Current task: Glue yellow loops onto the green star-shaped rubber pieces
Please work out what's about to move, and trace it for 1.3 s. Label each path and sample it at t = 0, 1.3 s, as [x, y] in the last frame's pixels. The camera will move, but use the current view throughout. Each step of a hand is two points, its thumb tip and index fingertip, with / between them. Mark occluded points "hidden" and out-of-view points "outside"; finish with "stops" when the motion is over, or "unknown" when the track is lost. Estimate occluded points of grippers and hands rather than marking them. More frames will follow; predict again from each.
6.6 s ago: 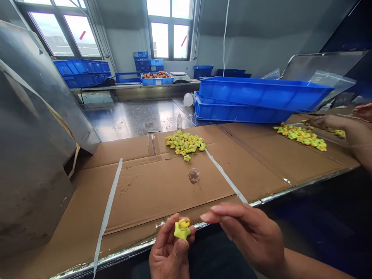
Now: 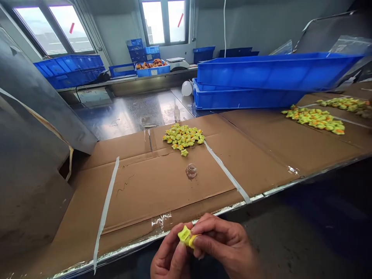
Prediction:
yellow loop: [192, 242] [193, 227]
left hand: [185, 240]/[180, 225] [184, 232]/[182, 218]
right hand: [193, 236]/[192, 233] [192, 221]/[192, 222]

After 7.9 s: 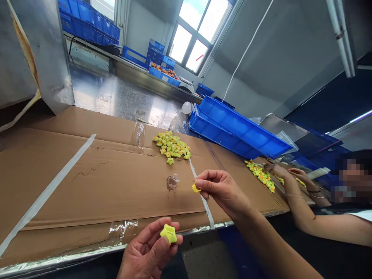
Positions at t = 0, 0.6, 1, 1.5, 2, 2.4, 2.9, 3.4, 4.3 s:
green rubber star: hidden [167, 236] [166, 239] [166, 239] [168, 240] [169, 242] [169, 243] [166, 241] [167, 247]
yellow loop: [196, 188] [182, 217] [172, 226] [170, 227] [171, 231] [173, 235] [173, 238] [169, 231] [167, 234]
right hand: [194, 182]/[196, 184] [182, 211]/[185, 209] [173, 223]/[176, 218] [171, 227]/[174, 223] [173, 227]/[174, 229] [174, 230]/[173, 233] [176, 232]/[173, 240] [174, 221]/[166, 206] [191, 229]/[183, 219]

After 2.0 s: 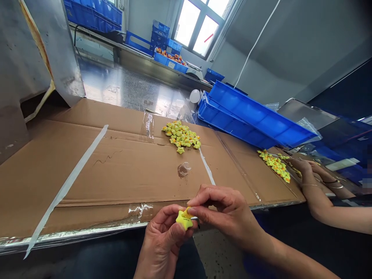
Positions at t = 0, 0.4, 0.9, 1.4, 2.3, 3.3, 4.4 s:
green rubber star: [184, 220] [185, 222] [185, 224] [182, 221] [184, 226] [185, 235] [179, 234]
yellow loop: [187, 212] [188, 216] [189, 219] [185, 212] [184, 215] [192, 222] [185, 226]
left hand: [188, 220]/[183, 209] [189, 221]/[183, 210] [192, 225]/[185, 213] [185, 217]/[182, 208] [185, 225]/[183, 209] [181, 227]/[185, 226] [177, 231]/[178, 216]
right hand: [188, 209]/[189, 211] [190, 212]/[189, 215] [192, 214]/[189, 221] [190, 204]/[181, 190] [208, 212]/[200, 201] [215, 243]/[205, 229] [201, 241]/[205, 229]

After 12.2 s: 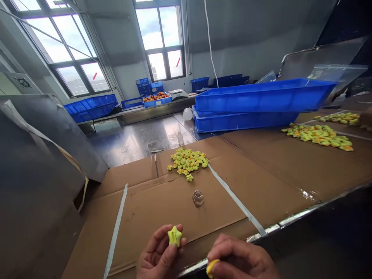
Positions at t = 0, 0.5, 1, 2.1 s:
yellow loop: hidden [202, 272] [207, 267] outside
green rubber star: [174, 236] [196, 277] [202, 277] outside
left hand: [178, 241]/[172, 227] outside/[193, 266] outside/[196, 262] outside/[199, 270]

